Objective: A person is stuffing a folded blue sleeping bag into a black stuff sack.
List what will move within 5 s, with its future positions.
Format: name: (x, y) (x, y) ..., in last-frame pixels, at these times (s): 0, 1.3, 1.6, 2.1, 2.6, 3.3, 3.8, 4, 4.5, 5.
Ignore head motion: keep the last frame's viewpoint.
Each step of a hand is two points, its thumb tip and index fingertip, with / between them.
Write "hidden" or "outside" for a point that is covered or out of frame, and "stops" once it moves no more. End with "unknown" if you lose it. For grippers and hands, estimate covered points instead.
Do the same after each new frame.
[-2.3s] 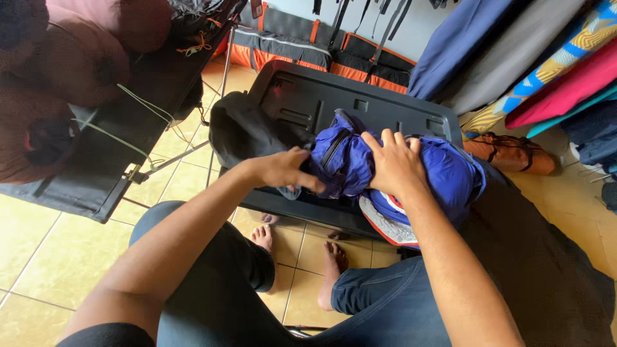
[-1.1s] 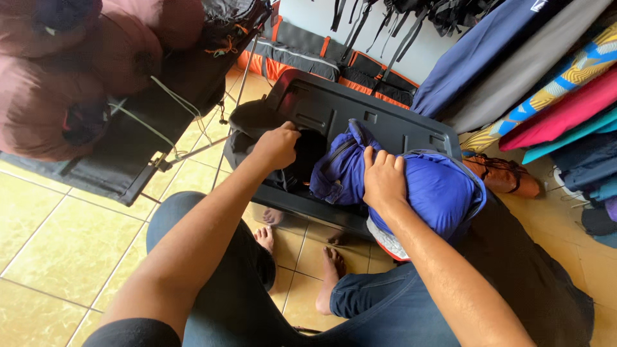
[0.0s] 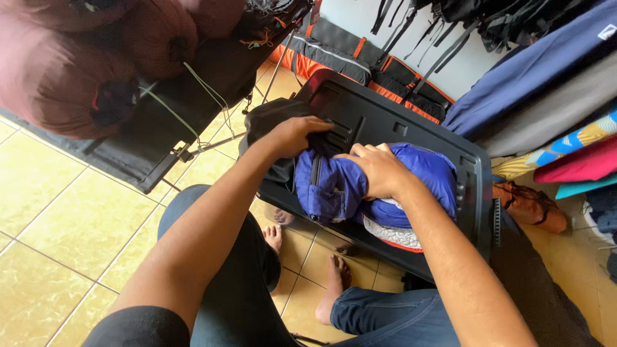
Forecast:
blue sleeping bag: (381, 188) (395, 185) (401, 187) (408, 191) (403, 197) (418, 207) (426, 213) (426, 215) (425, 214) (426, 219)
black stuff sack: (278, 135) (312, 118) (311, 120) (323, 123) (348, 113) (355, 126) (343, 132) (350, 136) (356, 131) (359, 137)
left hand: (303, 140)/(336, 126) (355, 148)/(341, 146) (341, 151)/(344, 150) (349, 174)/(353, 166) (346, 178)/(342, 176) (365, 202)/(359, 200) (378, 220)/(363, 204) (370, 217)/(366, 205) (404, 175)/(408, 165) (402, 214)/(396, 176)
right hand: (356, 199)/(335, 158) (375, 163)/(372, 133) (358, 172)/(373, 139) (376, 145)/(374, 137) (390, 142)/(404, 133) (387, 167)/(404, 153) (394, 207)/(402, 171) (392, 216)/(407, 164) (394, 194)/(401, 162) (406, 182)/(410, 171)

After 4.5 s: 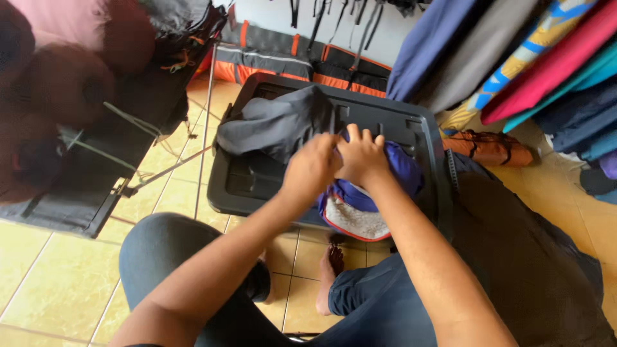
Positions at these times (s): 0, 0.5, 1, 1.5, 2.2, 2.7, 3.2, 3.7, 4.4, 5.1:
blue sleeping bag: (371, 185) (372, 190) (370, 190) (354, 163) (352, 167) (362, 176) (369, 176) (358, 160) (347, 174) (347, 185)
black stuff sack: (280, 125) (290, 130) (288, 134) (267, 142) (256, 137) (274, 130) (285, 131) (280, 123) (281, 120) (290, 125)
left hand: (337, 154)/(337, 144) (350, 191)/(337, 157) (335, 194)/(332, 169) (327, 195)/(331, 168) (326, 138)/(305, 120) (353, 138)/(339, 139) (326, 179)/(332, 162) (329, 162)/(327, 161) (305, 152)/(300, 148) (308, 182)/(312, 161)
right hand: (339, 175)/(338, 143) (346, 160)/(346, 149) (382, 181)/(399, 147) (358, 193)/(366, 151) (356, 196)/(363, 148) (342, 195)/(343, 162) (384, 173)/(412, 121) (362, 172)/(393, 122) (341, 176)/(347, 128) (328, 178)/(333, 155)

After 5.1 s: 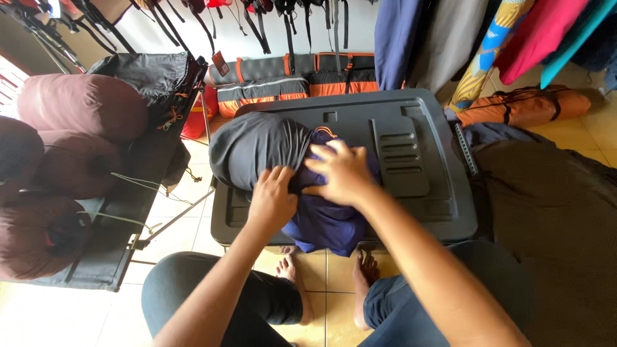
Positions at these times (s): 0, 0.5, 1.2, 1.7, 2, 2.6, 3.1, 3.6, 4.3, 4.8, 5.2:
blue sleeping bag: (330, 193) (314, 180) (339, 160) (351, 158) (337, 162) (327, 171) (315, 151) (319, 162) (322, 165) (335, 164) (322, 164)
black stuff sack: (258, 149) (240, 153) (269, 130) (271, 133) (268, 124) (258, 137) (258, 141) (258, 134) (258, 134) (264, 136) (263, 132)
left hand: (292, 199)/(291, 178) (279, 198)/(273, 183) (291, 183)/(280, 184) (298, 198)/(290, 201) (282, 168)/(271, 164) (284, 205)/(272, 202) (316, 200)/(306, 203) (285, 182)/(275, 175) (270, 182)/(256, 166) (294, 184)/(291, 184) (290, 202)/(284, 190)
right hand: (307, 192)/(309, 166) (317, 164)/(328, 129) (322, 187)/(324, 146) (310, 183)/(312, 146) (305, 185)/(307, 152) (339, 160)/(372, 128) (321, 185)/(314, 150) (318, 203)/(315, 175) (316, 210)/(307, 177) (308, 197)/(298, 182) (307, 189)/(309, 136)

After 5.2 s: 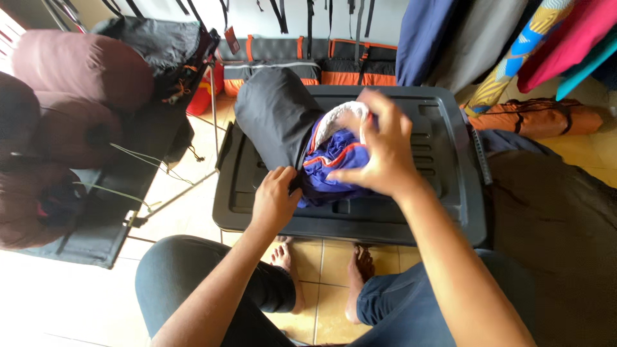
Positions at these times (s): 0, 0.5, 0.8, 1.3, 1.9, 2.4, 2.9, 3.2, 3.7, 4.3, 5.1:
blue sleeping bag: (342, 159) (339, 163) (342, 163) (353, 163) (324, 169) (331, 159) (330, 155) (338, 151) (327, 151) (329, 156) (317, 156)
black stuff sack: (278, 118) (277, 114) (278, 109) (302, 102) (278, 111) (300, 107) (296, 105) (309, 101) (294, 95) (283, 104) (277, 113)
left hand: (299, 193)/(294, 181) (293, 182)/(289, 176) (303, 157)/(294, 151) (306, 177)/(301, 167) (277, 189)/(274, 176) (319, 188)/(312, 179) (297, 178)/(293, 175) (301, 176)/(293, 175) (296, 151)/(291, 139) (303, 164)/(298, 151) (300, 191)/(292, 192)
right hand: (323, 184)/(332, 128) (319, 203)/(321, 181) (321, 201)/(314, 160) (319, 181)/(320, 170) (338, 188)/(352, 121) (342, 177)/(333, 151) (320, 189)/(337, 152) (325, 165)/(313, 143) (311, 177)/(292, 154) (315, 183)/(322, 150) (316, 187)/(314, 156)

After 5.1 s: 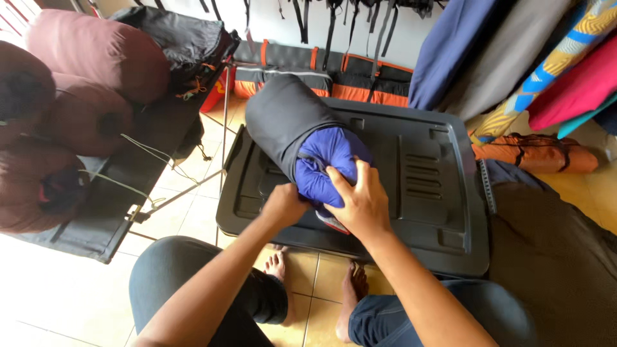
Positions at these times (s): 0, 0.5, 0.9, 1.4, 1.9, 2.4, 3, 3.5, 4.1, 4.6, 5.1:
blue sleeping bag: (332, 169) (337, 167) (337, 167) (349, 166) (343, 175) (327, 177) (326, 185) (347, 172) (332, 214) (335, 201) (343, 193)
black stuff sack: (291, 120) (297, 111) (291, 113) (301, 120) (300, 119) (301, 110) (295, 120) (306, 120) (312, 128) (304, 127) (333, 122)
left hand: (306, 201)/(298, 200) (309, 160)/(295, 150) (305, 166)/(299, 161) (306, 173)/(307, 170) (312, 170)/(306, 160) (301, 146)/(303, 149) (294, 188)/(290, 177) (318, 183)/(319, 178) (326, 194)/(325, 195) (313, 196)/(309, 192) (335, 196)/(336, 192)
right hand: (327, 199)/(329, 169) (316, 204)/(321, 162) (307, 204)/(310, 173) (312, 205)/(311, 179) (330, 202)/(360, 137) (317, 197)/(339, 154) (329, 203)/(343, 151) (341, 180)/(359, 153) (334, 182)/(350, 180) (321, 190)/(337, 196) (348, 181)/(343, 187)

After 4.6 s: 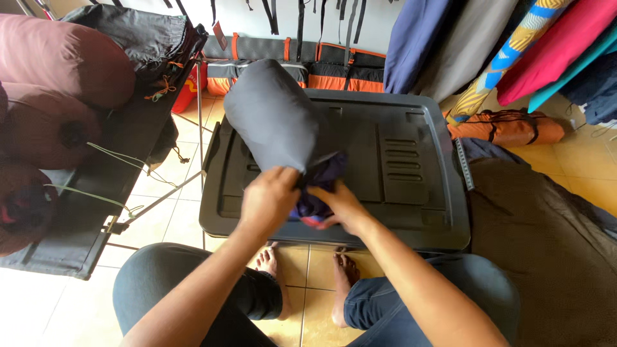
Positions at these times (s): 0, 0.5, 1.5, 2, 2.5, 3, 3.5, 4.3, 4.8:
blue sleeping bag: (318, 193) (326, 184) (314, 186) (309, 187) (311, 181) (317, 177) (327, 195) (306, 170) (323, 167)
black stuff sack: (280, 120) (309, 114) (275, 114) (286, 114) (321, 105) (318, 108) (297, 119) (299, 108) (302, 106)
left hand: (295, 189)/(291, 186) (317, 187)/(318, 183) (306, 161)/(313, 151) (294, 185)/(295, 146) (325, 148)/(324, 154) (305, 172)/(283, 119) (318, 177)/(336, 167) (286, 169)/(284, 136) (302, 181)/(281, 138)
right hand: (303, 182)/(320, 187) (330, 172)/(325, 178) (323, 186)/(342, 153) (330, 169)/(332, 143) (333, 177)/(348, 159) (334, 184)/(344, 121) (334, 166)/(351, 161) (320, 158)/(334, 140) (316, 189)/(333, 120)

